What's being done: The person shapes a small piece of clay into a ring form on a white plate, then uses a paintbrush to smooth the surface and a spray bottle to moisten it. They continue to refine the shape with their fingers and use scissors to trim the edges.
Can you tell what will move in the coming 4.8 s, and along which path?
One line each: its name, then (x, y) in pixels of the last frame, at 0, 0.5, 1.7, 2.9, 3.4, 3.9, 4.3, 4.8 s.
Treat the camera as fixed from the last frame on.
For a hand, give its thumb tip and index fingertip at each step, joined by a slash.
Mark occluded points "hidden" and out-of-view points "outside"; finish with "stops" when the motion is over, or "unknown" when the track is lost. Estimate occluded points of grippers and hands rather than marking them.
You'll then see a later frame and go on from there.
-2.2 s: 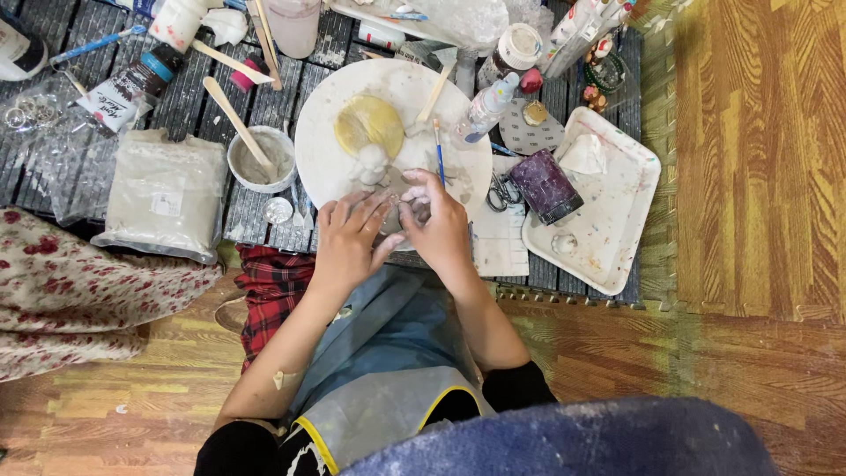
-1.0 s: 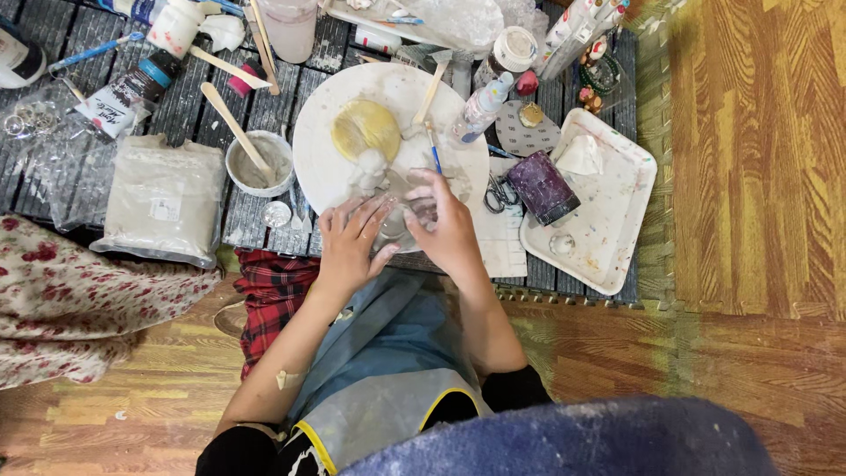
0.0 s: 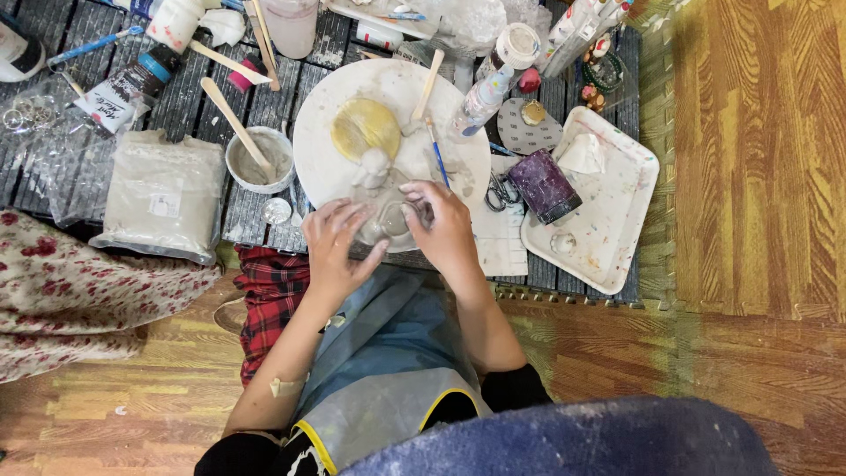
left hand: (384, 242)/(370, 210) (379, 242)/(365, 223) (379, 239)/(363, 229) (377, 242)/(371, 226) (379, 242)/(372, 228) (381, 246)/(367, 228) (381, 247)/(363, 230) (386, 247)/(369, 221)
right hand: (406, 209)/(405, 188) (377, 216)/(372, 210) (380, 215)/(369, 210) (381, 242)/(384, 221) (382, 243)/(379, 229) (393, 242)/(392, 214) (401, 232)/(402, 201) (405, 231)/(411, 196)

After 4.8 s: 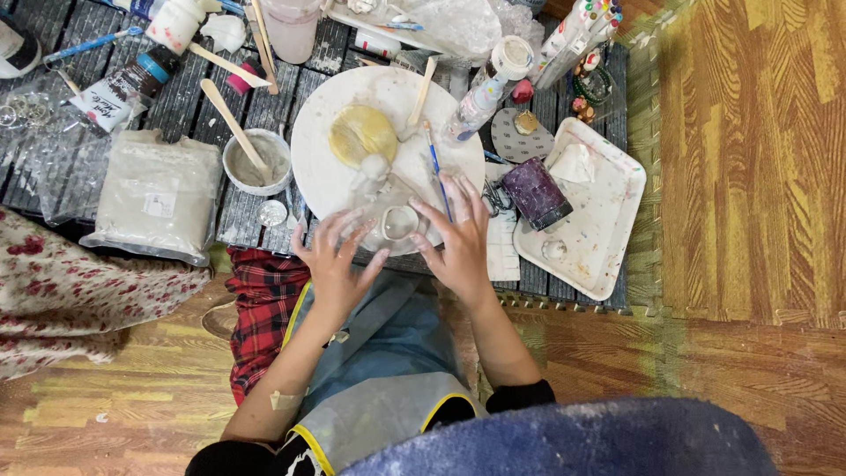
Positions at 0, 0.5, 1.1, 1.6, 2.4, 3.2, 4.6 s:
left hand: (386, 251)/(370, 225) (390, 249)/(376, 216) (388, 247)/(373, 216) (389, 254)/(390, 233) (399, 267)/(396, 237) (387, 256)/(376, 219) (380, 245)/(372, 221)
right hand: (407, 236)/(413, 201) (394, 239)/(389, 207) (395, 239)/(383, 224) (407, 242)/(407, 207) (406, 232)/(399, 201) (413, 259)/(414, 228) (392, 215)/(385, 208)

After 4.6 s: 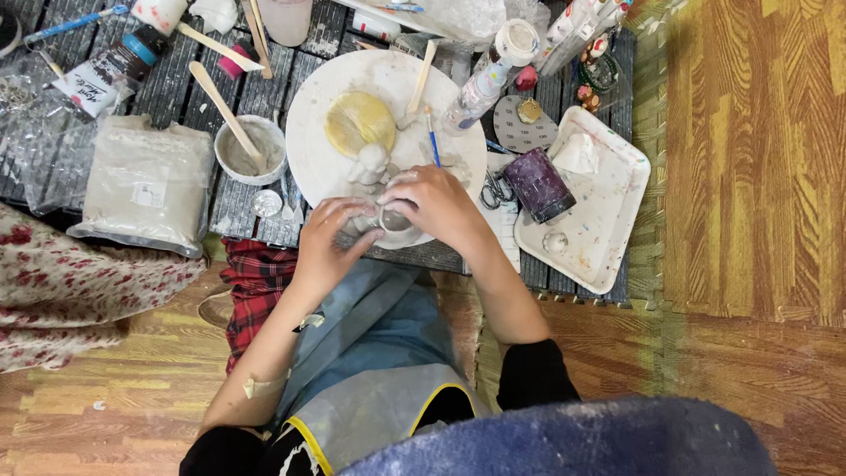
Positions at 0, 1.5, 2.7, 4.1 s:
grey clay piece with ring and figure: (386, 202) (375, 203) stops
thin blue paintbrush: (434, 145) (441, 167) (445, 196) (403, 226)
left hand: (378, 237)/(370, 213) (389, 249)/(354, 196) (398, 229)/(367, 185) (378, 238)/(343, 204)
right hand: (390, 207)/(383, 199) (445, 195)/(442, 186) (459, 192)/(458, 185) (430, 232)/(430, 226)

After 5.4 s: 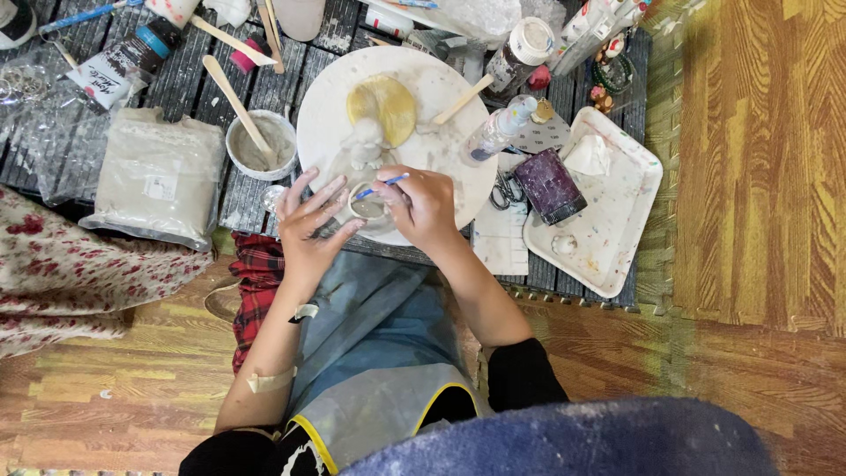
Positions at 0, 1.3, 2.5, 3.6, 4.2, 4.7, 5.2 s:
grey clay piece with ring and figure: (366, 184) (436, 189) stops
thin blue paintbrush: (381, 186) (482, 185) (483, 191) (493, 186) (486, 193) (495, 191) (498, 181)
left hand: (361, 225)/(350, 198) (414, 245)/(411, 224) (421, 228)/(435, 212) (423, 228)/(434, 207) (427, 227)/(434, 207) (432, 232)/(439, 209) (433, 247)/(433, 206)
right hand: (382, 181)/(385, 176) (454, 217)/(475, 222) (441, 225)/(463, 226) (432, 220)/(460, 220) (441, 226)/(465, 223) (442, 223)/(473, 225) (449, 222)/(475, 216)

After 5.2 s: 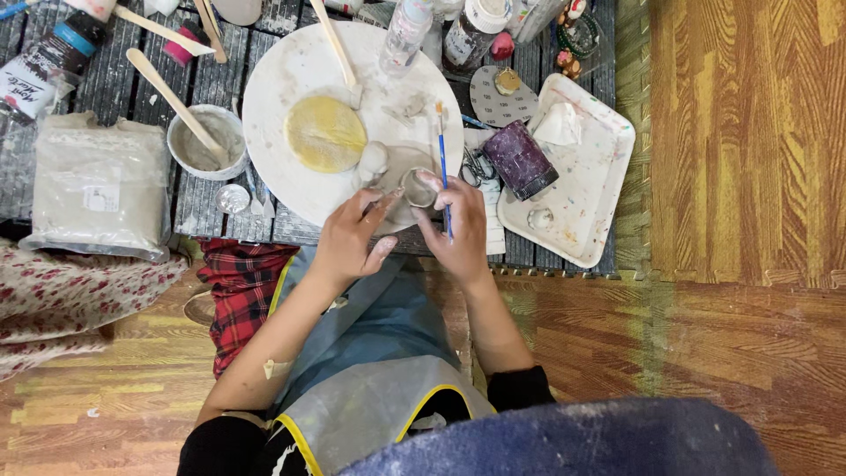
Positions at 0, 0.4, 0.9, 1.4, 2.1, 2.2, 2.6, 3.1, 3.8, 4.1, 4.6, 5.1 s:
grey clay piece with ring and figure: (402, 180) (400, 181) (360, 189) (327, 179) (332, 181) (331, 181) (332, 180) (351, 188) (358, 191) stops
thin blue paintbrush: (444, 169) (491, 164) (474, 191) (396, 175) (385, 171) stops
small clear spray bottle: (404, 36) (404, 36) (404, 36) (404, 36) (462, 94) (459, 97) (385, 264) (400, 248) (416, 244) stops
left hand: (400, 239)/(395, 195) (396, 238)/(392, 193) (350, 220)/(329, 182) (362, 219)/(308, 159) (357, 230)/(303, 186) (357, 232)/(291, 180) (354, 219)/(287, 170) (365, 253)/(323, 203) (383, 225)/(368, 219) (367, 240)/(373, 221) (366, 237)/(370, 220) (377, 231)/(368, 221)
right hand: (416, 209)/(441, 201) (433, 204)/(477, 194) (435, 225)/(457, 216) (372, 236)/(390, 192) (425, 109)/(494, 58) (430, 101)/(471, 60) (371, 270)/(369, 239) (384, 243)/(398, 217) (396, 243)/(419, 213) stops

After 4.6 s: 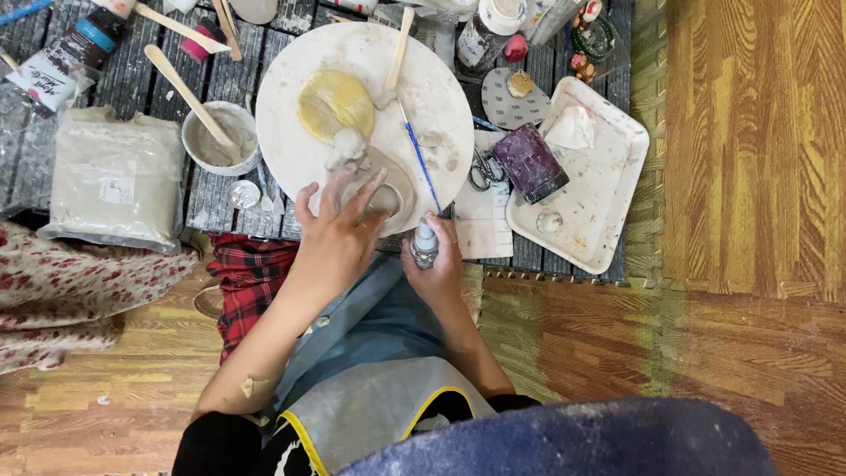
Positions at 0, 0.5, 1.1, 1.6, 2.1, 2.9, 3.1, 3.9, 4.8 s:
grey clay piece with ring and figure: (374, 186) (372, 187) (379, 187) (409, 180) (391, 185) (376, 188) (372, 189) (376, 188) (357, 186)
small clear spray bottle: (424, 245) (424, 245) (417, 267) (459, 248) (453, 256) (438, 242) (435, 243) (438, 240) (435, 250)
left hand: (375, 235)/(379, 218) (386, 230)/(378, 219) (377, 249)/(350, 209) (395, 259)/(388, 229) (374, 252)/(364, 217) (364, 236)/(379, 215) (392, 231)/(386, 212) (381, 238)/(385, 216) (340, 239)/(330, 212)
right hand: (404, 241)/(429, 215) (403, 241)/(429, 215) (397, 259)/(431, 220) (424, 231)/(457, 196) (426, 237)/(454, 197) (415, 229)/(441, 185) (413, 229)/(439, 186) (415, 230)/(442, 187) (411, 237)/(433, 191)

